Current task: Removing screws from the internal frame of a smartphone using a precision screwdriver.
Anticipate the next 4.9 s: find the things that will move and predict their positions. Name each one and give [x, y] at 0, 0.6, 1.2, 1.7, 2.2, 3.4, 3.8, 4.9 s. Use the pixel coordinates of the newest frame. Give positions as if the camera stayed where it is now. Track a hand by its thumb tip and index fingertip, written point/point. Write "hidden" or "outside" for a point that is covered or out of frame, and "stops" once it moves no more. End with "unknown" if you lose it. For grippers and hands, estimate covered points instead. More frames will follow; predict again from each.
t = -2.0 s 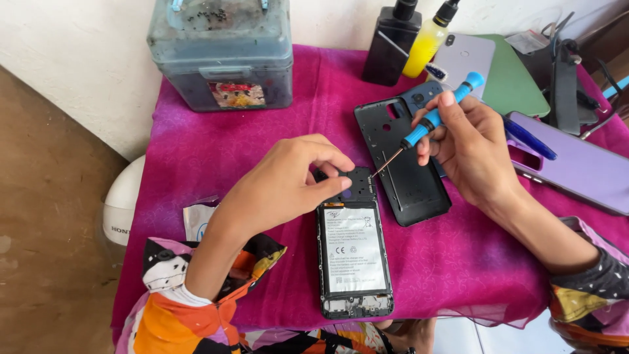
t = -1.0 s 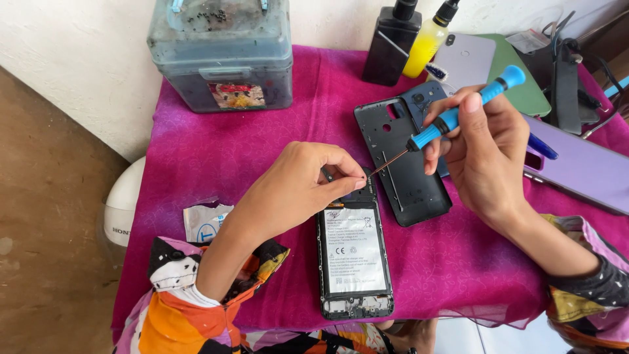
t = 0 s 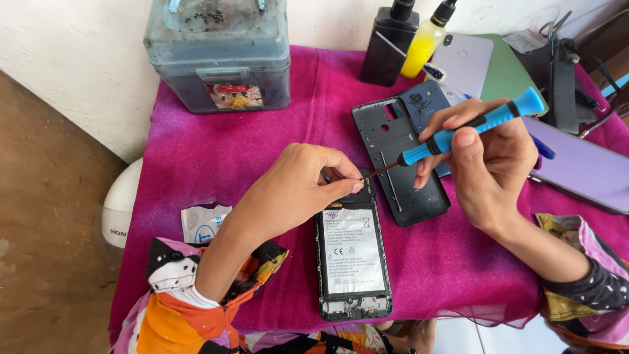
blue precision screwdriver: [451, 139] [444, 136] [385, 150] [419, 150] [418, 161] [407, 165] [401, 167] [402, 172]
left hand: [361, 185]/[360, 188] [336, 170]/[341, 168] [327, 199]/[316, 167] [328, 193]/[334, 174] [328, 192]/[335, 172] [328, 191]/[336, 172] stops
right hand: [465, 135]/[453, 126] [455, 131]/[440, 124] [389, 144]/[380, 138] [437, 142]/[421, 139] [426, 161]/[415, 151] [406, 170]/[401, 159] [379, 188]/[391, 148] [405, 172]/[449, 168]

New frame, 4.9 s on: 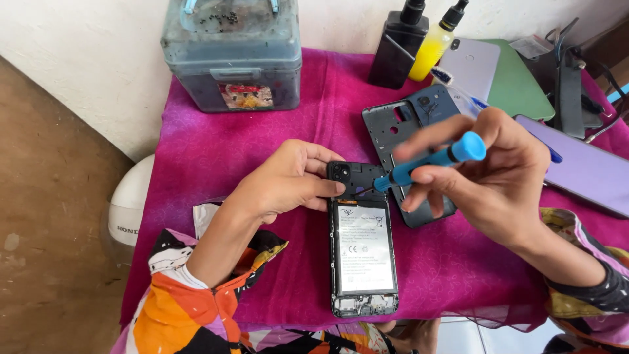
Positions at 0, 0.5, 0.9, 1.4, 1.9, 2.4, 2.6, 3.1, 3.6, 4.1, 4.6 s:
blue precision screwdriver: [420, 170] [417, 170] [423, 175] [427, 178] [428, 176] [421, 170] [427, 177] [430, 184] [429, 186] [411, 158] [408, 166]
right hand: [423, 169]/[467, 166] [437, 175]/[473, 156] [422, 189]/[422, 162] [425, 185]/[484, 164] [428, 181]/[478, 162] [440, 169]/[431, 157] [430, 187]/[481, 169] [433, 196]/[431, 173] [414, 211]/[465, 186] [434, 175]/[406, 120] [403, 173]/[408, 154]

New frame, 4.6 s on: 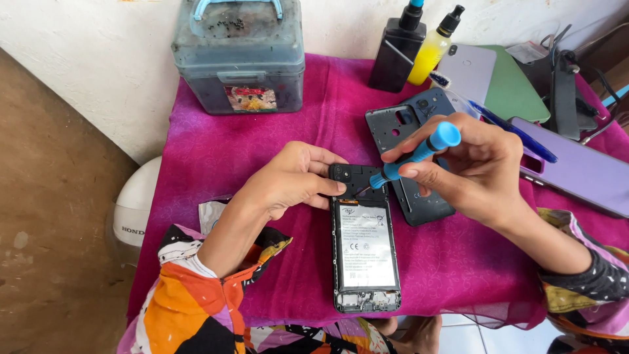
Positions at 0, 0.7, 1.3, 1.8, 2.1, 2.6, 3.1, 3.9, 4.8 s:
blue precision screwdriver: [407, 164] [414, 165] [404, 166] [407, 164] [411, 162] [402, 167] [409, 167] [406, 172] [414, 174]
right hand: [403, 171]/[407, 152] [398, 179]/[405, 158] [401, 176]/[404, 158] [389, 169]/[404, 155] [398, 171]/[400, 144] [400, 172]/[395, 159] [394, 179]/[439, 162] [407, 182]/[403, 168] [398, 195]/[405, 168]

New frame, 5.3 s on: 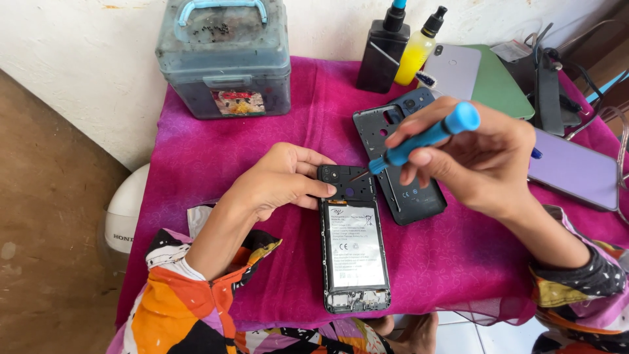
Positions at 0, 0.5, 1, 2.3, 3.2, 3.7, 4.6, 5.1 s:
blue precision screwdriver: [414, 147] [429, 133] [429, 145] [470, 89] [455, 130] [446, 134] [447, 106] [415, 108]
opened smartphone with exposed battery: [354, 239] [356, 226] [363, 222] [365, 222] [348, 214] [347, 214] [352, 210] [357, 208]
left hand: [334, 193]/[339, 171] [340, 178]/[351, 150] [373, 191]/[372, 179] [379, 190]/[375, 185] [351, 176]/[348, 177] [351, 178]/[349, 176] [359, 174]/[359, 168] [364, 171]/[356, 167]
right hand: [412, 155]/[404, 133] [416, 110]/[406, 131] [392, 168]/[387, 154] [474, 62]/[444, 79] [443, 120]/[448, 124] [430, 128]/[435, 128] [459, 90]/[446, 90] [427, 88]/[418, 100]

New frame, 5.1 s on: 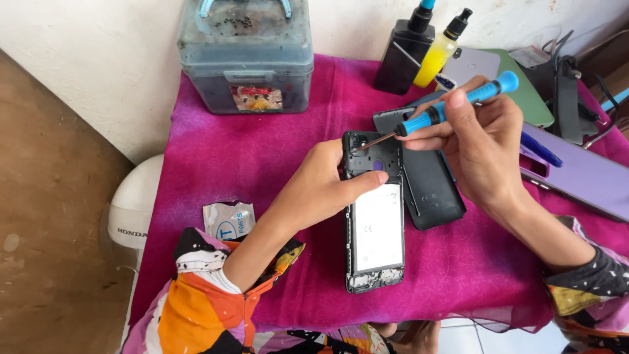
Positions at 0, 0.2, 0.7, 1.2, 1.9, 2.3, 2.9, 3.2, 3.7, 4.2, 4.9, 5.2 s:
blue precision screwdriver: [439, 113] [445, 113] [445, 119] [430, 121] [427, 123] [430, 121] [444, 125] [443, 127] [456, 132] [465, 144] [464, 145] [465, 150]
left hand: [383, 175]/[375, 170] [383, 176]/[373, 175] [385, 175]/[378, 171] [384, 174]/[379, 169] [385, 173]/[384, 163] [384, 172]/[380, 169] [360, 163]/[365, 172] [357, 162]/[368, 170] [360, 165]/[366, 175] [358, 171]/[369, 175] stops
right hand: [454, 93]/[442, 105] [463, 91]/[445, 108] [463, 98]/[460, 113] [447, 93]/[428, 117] [445, 96]/[435, 113] [448, 99]/[447, 115] [462, 108]/[469, 117] [458, 110]/[470, 118] [474, 115]/[477, 118] [471, 136]/[486, 132] [466, 144]/[485, 137] [453, 152]/[487, 138]

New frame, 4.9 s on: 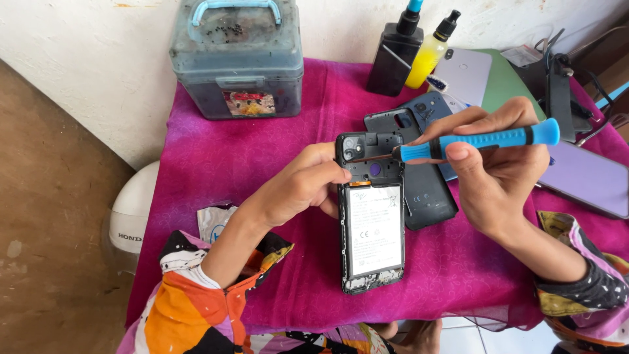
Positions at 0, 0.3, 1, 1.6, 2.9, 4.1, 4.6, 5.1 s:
blue precision screwdriver: [451, 146] [452, 151] [412, 123] [405, 115] [410, 134] [401, 152] [405, 151] [412, 140]
left hand: [350, 173]/[362, 175] [349, 175]/[362, 176] [361, 185]/[367, 174] stops
right hand: [452, 145]/[472, 138] [440, 153]/[473, 139] [443, 122]/[389, 116] [450, 116]/[423, 34] [378, 152]/[399, 74] [404, 170]/[393, 142] [388, 168]/[446, 158] [382, 168]/[434, 95]

